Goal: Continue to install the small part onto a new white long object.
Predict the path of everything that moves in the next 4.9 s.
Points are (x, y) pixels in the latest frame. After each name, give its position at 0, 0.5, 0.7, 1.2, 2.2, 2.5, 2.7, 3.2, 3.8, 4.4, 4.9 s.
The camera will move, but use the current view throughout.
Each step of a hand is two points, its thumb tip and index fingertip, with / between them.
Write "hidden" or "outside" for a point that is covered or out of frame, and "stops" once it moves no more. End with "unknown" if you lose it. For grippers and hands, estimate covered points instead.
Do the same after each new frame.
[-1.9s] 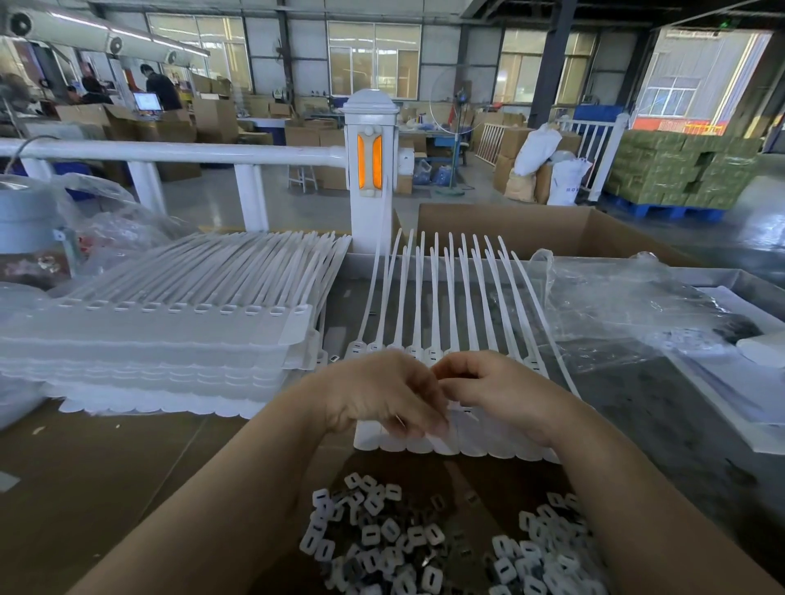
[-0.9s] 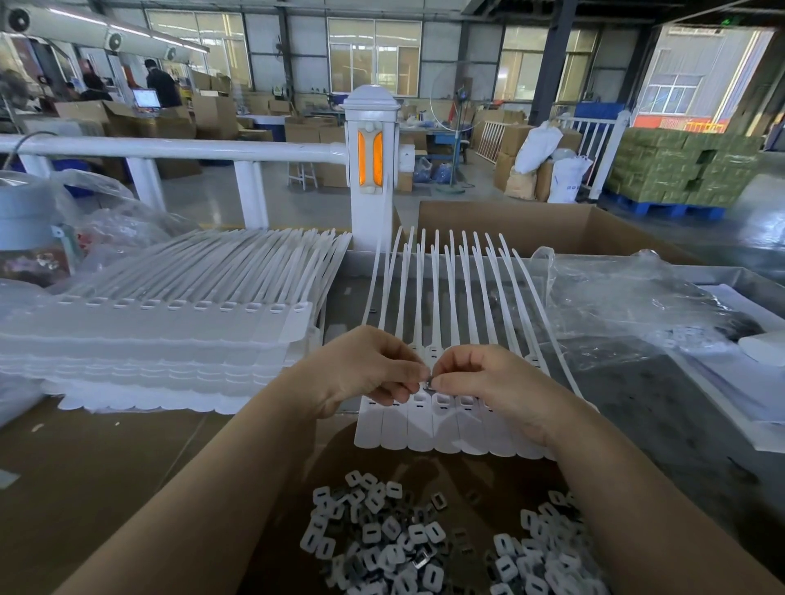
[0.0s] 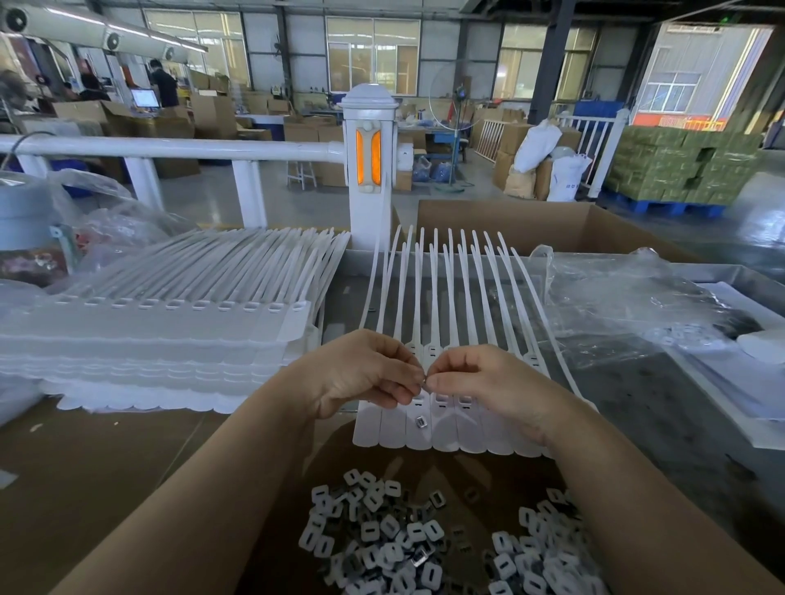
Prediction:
small metal locking clip: (424, 384) (411, 374) (398, 384) (399, 392) hidden hidden hidden hidden hidden hidden hidden
small white plastic cap: hidden hidden hidden hidden hidden (387, 489) (389, 489) (414, 367) (396, 389) (396, 393) hidden
left hand: (420, 377)/(422, 377) (407, 368)/(406, 377) (389, 375)/(391, 383) (396, 382)/(390, 390) (397, 386)/(391, 384) (396, 388)/(390, 387) (396, 387)/(389, 386) (406, 363)/(410, 368) (398, 380)/(397, 384) (391, 379)/(385, 377) (398, 388)/(386, 379)
right hand: (424, 379)/(421, 383) (421, 372)/(419, 374) (423, 369)/(419, 373) (425, 373)/(417, 375) (403, 418)/(398, 418) (384, 492)/(374, 472) (383, 492)/(382, 477) (419, 362)/(412, 358) (426, 368)/(415, 368) stops

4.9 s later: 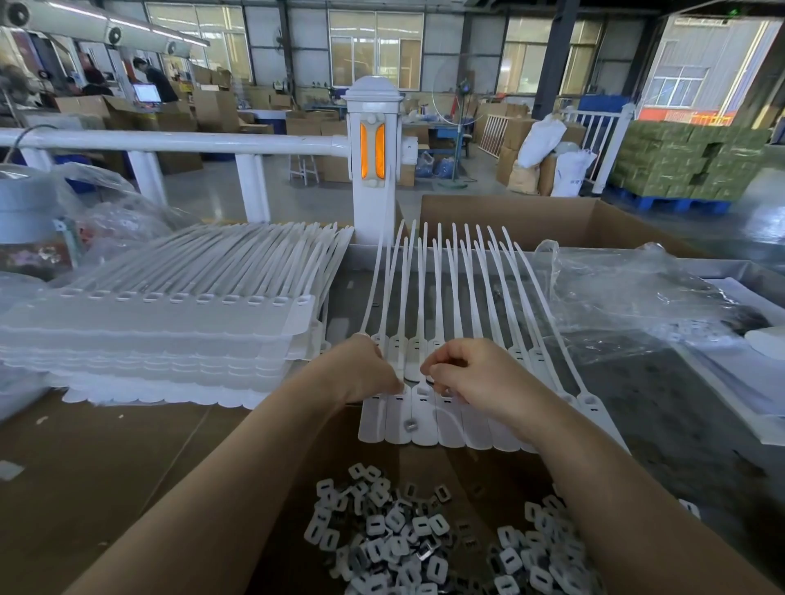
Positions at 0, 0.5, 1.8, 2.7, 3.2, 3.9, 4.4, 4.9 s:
small metal locking clip: (411, 424) (411, 424) (427, 357) (425, 391) (426, 394) hidden hidden (421, 392)
small white plastic cap: (357, 470) (357, 470) (357, 470) (357, 470) (357, 470) (357, 470) (366, 473) (428, 358)
left hand: (402, 383)/(391, 375) (404, 385)/(391, 373) (421, 346)/(423, 359) (417, 380)/(417, 389) (419, 384)/(416, 392) (415, 365)/(412, 372) (414, 366)/(411, 374) (413, 358)/(417, 367)
right hand: (429, 366)/(418, 367) (413, 409)/(409, 404) (426, 354)/(427, 342) (437, 349)/(433, 350) (438, 350)/(432, 351) (365, 448)/(342, 442) (366, 470)/(355, 464) (435, 350)/(427, 349)

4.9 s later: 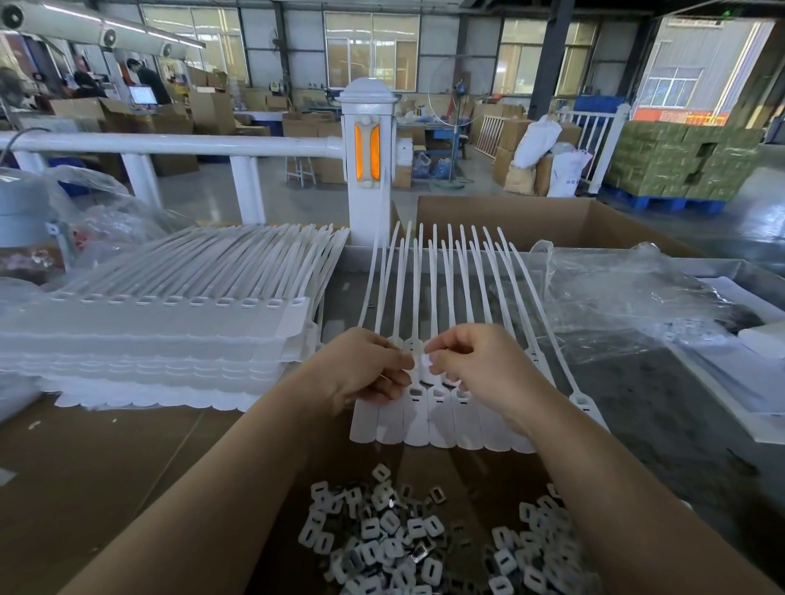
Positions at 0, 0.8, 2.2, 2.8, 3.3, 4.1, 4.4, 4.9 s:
sheet of white plastic seal ties: (453, 323) (455, 333) (450, 343) (442, 337) stops
small white plastic cap: (423, 358) (419, 384) hidden hidden hidden hidden hidden hidden
left hand: (408, 359)/(412, 367) (419, 371)/(418, 380) (411, 384)/(404, 379) (468, 513)/(440, 489) (435, 466)/(420, 467) (416, 380)/(416, 357) (413, 371)/(416, 368) (419, 367)/(418, 372)
right hand: (430, 350)/(422, 349) (437, 355)/(428, 352) (417, 428)/(413, 420) (433, 372)/(432, 375) (432, 372)/(431, 376) (424, 367)/(420, 369) (426, 367)/(422, 373) (428, 361)/(422, 365)

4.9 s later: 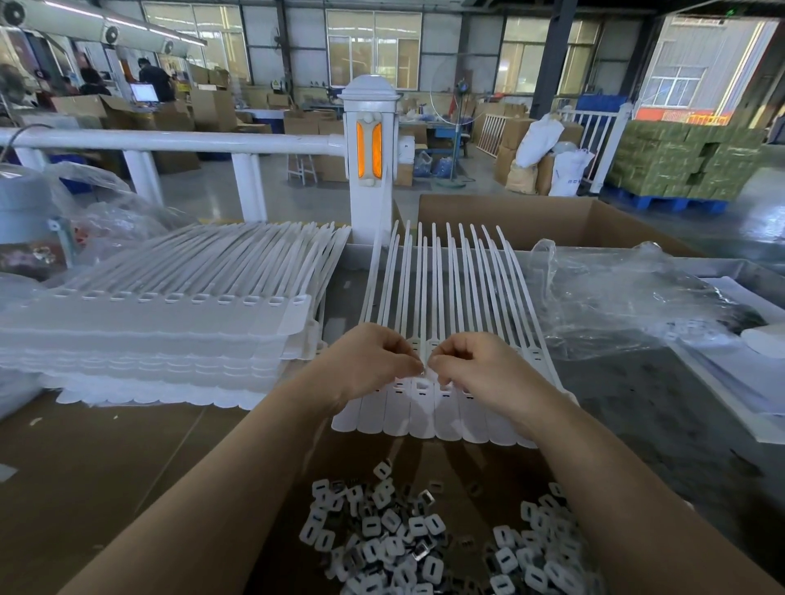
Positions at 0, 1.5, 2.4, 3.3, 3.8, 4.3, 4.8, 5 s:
small white plastic cap: (383, 470) (383, 470) (418, 355) (425, 384) (423, 389) hidden hidden hidden
left hand: (421, 366)/(420, 371) (424, 371)/(420, 374) (416, 338)/(421, 353) (427, 371)/(436, 374) (426, 373)/(432, 376) (427, 384)/(410, 369) (413, 378)/(406, 368) (425, 381)/(406, 373)
right hand: (430, 359)/(423, 363) (406, 419)/(399, 418) (415, 355)/(415, 351) (443, 352)/(434, 348) (441, 354)/(432, 348) (439, 354)/(429, 350) (404, 428)/(399, 427) (410, 487)/(400, 472)

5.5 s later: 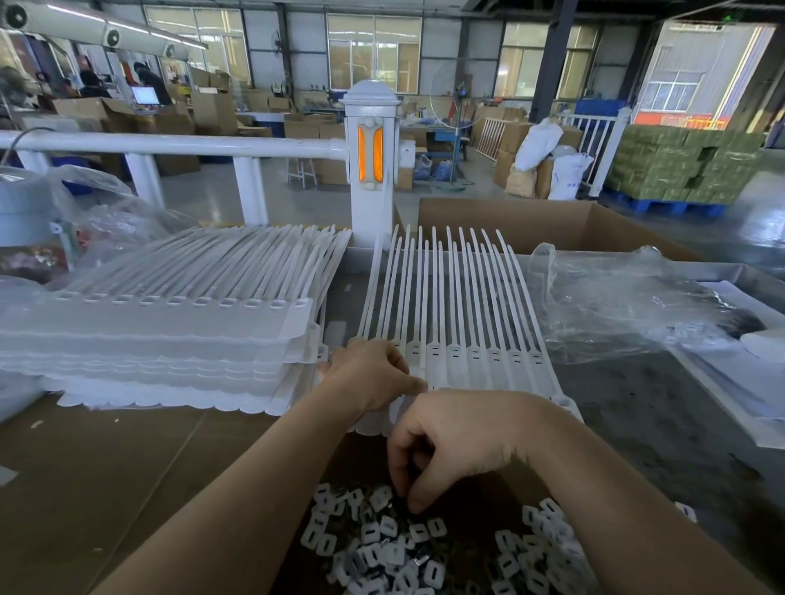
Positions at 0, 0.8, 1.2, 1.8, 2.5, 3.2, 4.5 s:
small metal locking clip: hidden (406, 475) (435, 354) (438, 354) (444, 389) stops
left hand: (429, 384)/(407, 376) (418, 379)/(404, 375) (428, 346)/(431, 356) (431, 346)/(433, 359) (423, 371)/(429, 369) (427, 391)/(436, 381) (425, 361)/(430, 362)
right hand: (400, 507)/(390, 493) (400, 471)/(397, 468) (433, 370)/(428, 372) (444, 349)/(437, 355) (449, 378)/(459, 388) (446, 384)/(458, 390) (441, 345)/(437, 343)

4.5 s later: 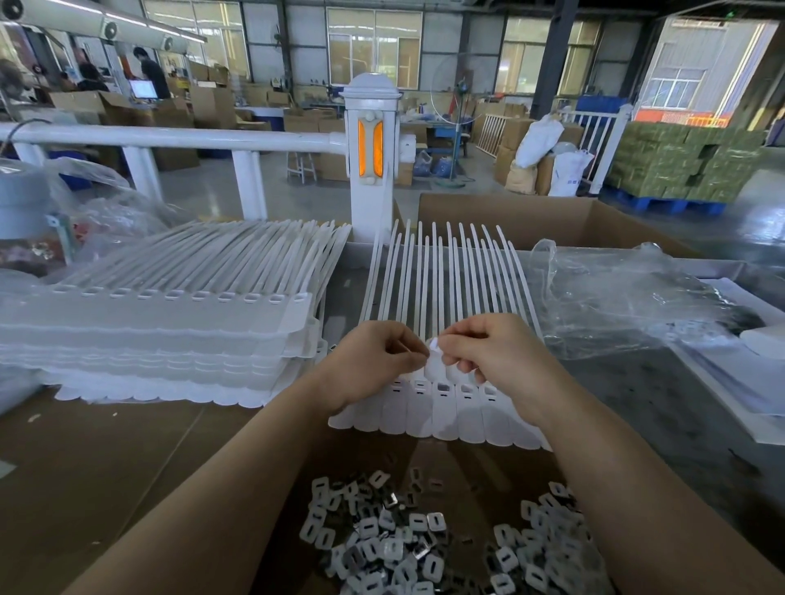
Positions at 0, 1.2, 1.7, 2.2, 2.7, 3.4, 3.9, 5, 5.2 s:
small white plastic cap: (434, 346) (438, 363) (438, 384) (441, 387) (442, 388) hidden hidden hidden hidden
left hand: (423, 356)/(429, 356) (433, 358)/(435, 361) (424, 380)/(432, 377) (422, 379)/(451, 376) (429, 381)/(453, 382) (426, 497)/(435, 465) (453, 471)/(449, 467) (455, 409)/(449, 407) (442, 372)/(439, 367)
right hand: (440, 339)/(436, 338) (439, 357)/(441, 370) (444, 373)/(452, 391) (451, 362)/(452, 375) (445, 356)/(449, 366) (447, 351)/(450, 367) (450, 352)/(452, 372) (448, 351)/(450, 364) (443, 346)/(441, 360)

